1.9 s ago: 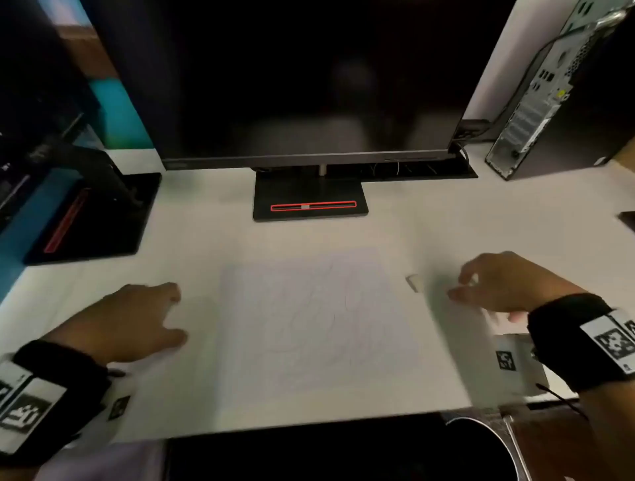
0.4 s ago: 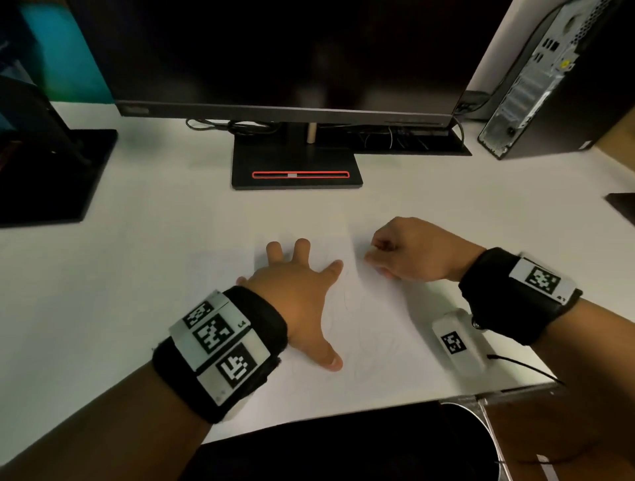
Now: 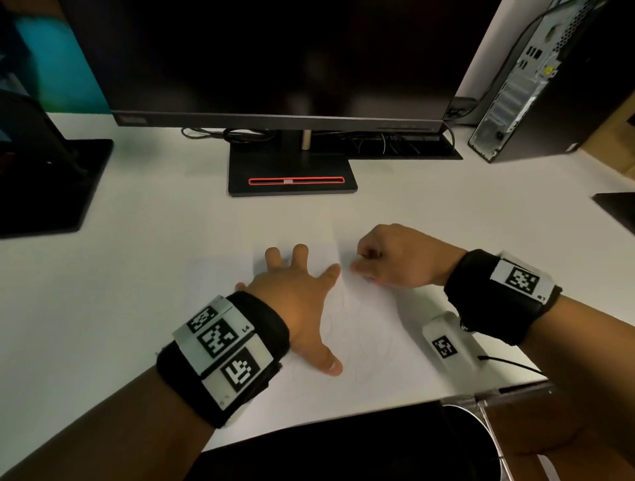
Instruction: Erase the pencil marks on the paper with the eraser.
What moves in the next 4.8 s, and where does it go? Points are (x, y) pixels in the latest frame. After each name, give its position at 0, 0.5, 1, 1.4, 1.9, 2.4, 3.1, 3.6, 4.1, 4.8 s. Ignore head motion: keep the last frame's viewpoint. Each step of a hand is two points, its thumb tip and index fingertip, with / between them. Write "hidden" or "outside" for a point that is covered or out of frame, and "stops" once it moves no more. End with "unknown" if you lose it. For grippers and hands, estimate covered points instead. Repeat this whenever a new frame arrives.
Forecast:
small white eraser: hidden hidden hidden hidden hidden hidden (356, 308) (362, 297) (376, 294) (374, 319)
left hand: (334, 371)/(335, 267) (334, 374)/(335, 268) (333, 374)/(334, 268) (334, 373)/(335, 268) (333, 373)/(334, 267) (335, 371)/(348, 272) (333, 385)/(349, 272) stops
right hand: (356, 262)/(380, 274) (353, 254)/(377, 269) (354, 269)/(380, 288) (358, 282)/(380, 301) (366, 275)/(386, 297) (365, 279)/(387, 300) (360, 300)/(385, 321) (365, 295)/(390, 317) (376, 292)/(399, 316) (378, 309)/(404, 332)

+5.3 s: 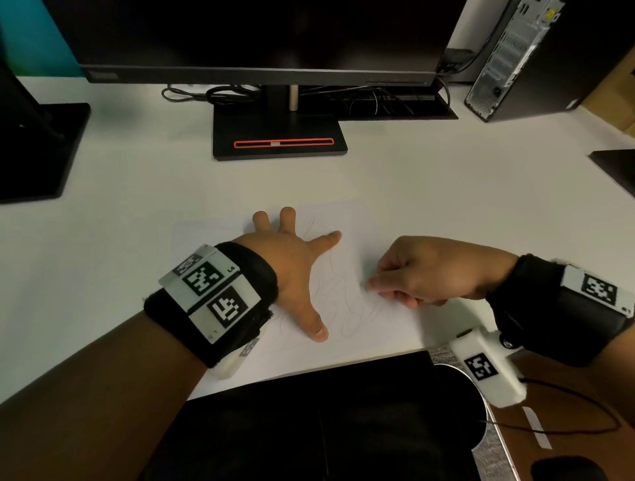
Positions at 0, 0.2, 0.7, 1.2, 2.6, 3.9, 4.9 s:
small white eraser: (366, 287) (373, 281) (377, 279) (380, 286) (371, 316) (361, 295) (359, 278)
right hand: (370, 278)/(398, 297) (373, 275)/(402, 295) (377, 274)/(409, 293) (381, 280)/(415, 299) (373, 308)/(414, 320) (363, 291)/(399, 306) (361, 274)/(394, 291)

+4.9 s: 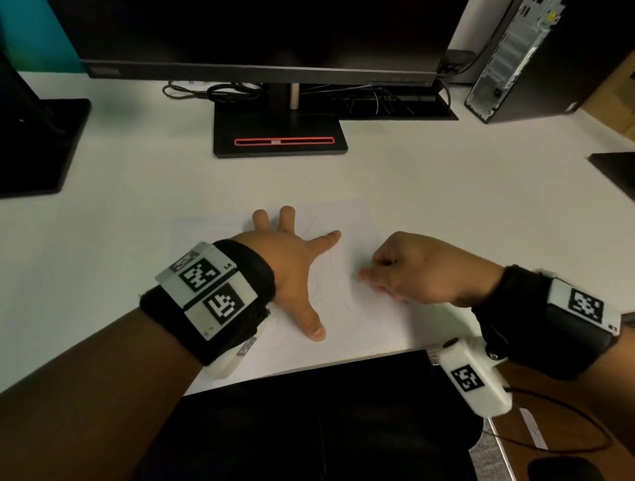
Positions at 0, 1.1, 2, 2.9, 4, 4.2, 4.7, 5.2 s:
small white eraser: (358, 277) (336, 280) (344, 277) (343, 296) (346, 320) (353, 300) hidden hidden
right hand: (360, 272)/(392, 290) (341, 268)/(372, 290) (345, 274)/(382, 291) (346, 289)/(382, 305) (348, 307)/(388, 322) (353, 295)/(391, 311) (359, 297)/(397, 313) (363, 304)/(403, 320)

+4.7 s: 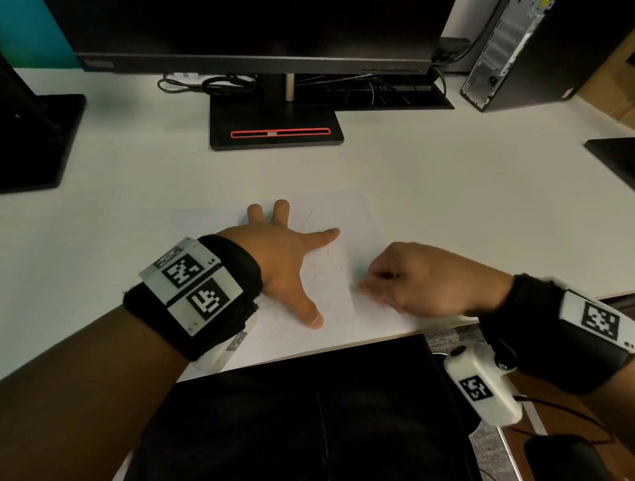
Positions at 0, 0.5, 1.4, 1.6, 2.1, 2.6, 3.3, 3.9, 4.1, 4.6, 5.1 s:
small white eraser: hidden hidden (345, 318) (342, 320) (337, 320) hidden hidden hidden hidden (332, 281) (327, 275)
left hand: (320, 327)/(336, 229) (320, 329)/(335, 229) (320, 329)/(335, 229) (321, 328)/(336, 230) (320, 328)/(335, 230) (320, 327)/(335, 229) (320, 328)/(335, 230) (318, 328)/(335, 228) (317, 328)/(328, 218) (315, 327)/(313, 221) (316, 326)/(313, 223)
right hand: (357, 284)/(394, 299) (361, 290)/(401, 305) (347, 308)/(390, 321) (344, 308)/(388, 320) (340, 307)/(384, 318) (338, 303)/(381, 313) (339, 292)/(380, 302) (342, 292)/(383, 302) (350, 270)/(388, 282) (335, 272)/(369, 287) (332, 265)/(365, 279)

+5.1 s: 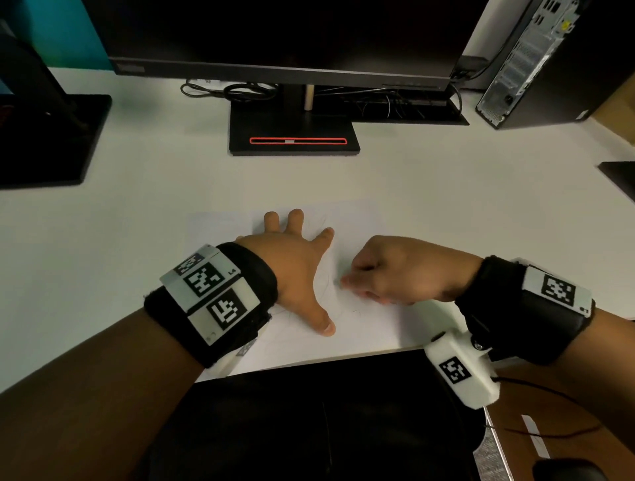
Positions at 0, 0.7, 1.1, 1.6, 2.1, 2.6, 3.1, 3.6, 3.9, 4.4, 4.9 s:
small white eraser: (339, 284) (337, 279) (335, 276) hidden hidden hidden hidden (329, 241) hidden hidden hidden
left hand: (327, 334)/(328, 231) (327, 334)/(329, 232) (326, 334)/(328, 232) (325, 334)/(318, 227) (326, 335)/(317, 229) (326, 334)/(318, 228) (327, 333)/(308, 226) stops
right hand: (345, 274)/(378, 290) (346, 258)/(369, 276) (340, 267)/(367, 284) (341, 251)/(366, 267) (344, 237)/(367, 255) (343, 230)/(366, 249) (338, 233)/(361, 249) (331, 236)/(356, 251) (349, 221)/(368, 239) (349, 215)/(366, 232) (347, 215)/(360, 236)

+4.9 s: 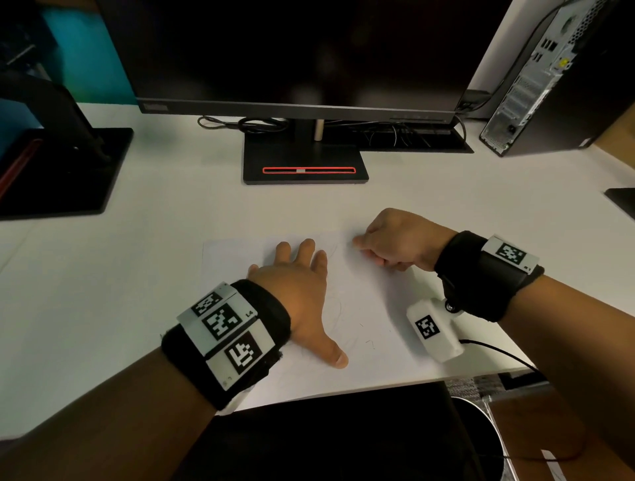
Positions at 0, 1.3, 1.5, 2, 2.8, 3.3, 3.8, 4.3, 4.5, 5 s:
small white eraser: hidden hidden (334, 246) (329, 247) hidden hidden hidden hidden (325, 286) hidden
right hand: (358, 243)/(371, 264) (338, 238)/(355, 258) (338, 243)/(356, 259) (330, 243)/(350, 258) (329, 244)/(352, 262) (330, 249)/(353, 268) (330, 253)/(359, 270) (330, 259)/(360, 274) (327, 278)/(357, 290) (333, 272)/(359, 288)

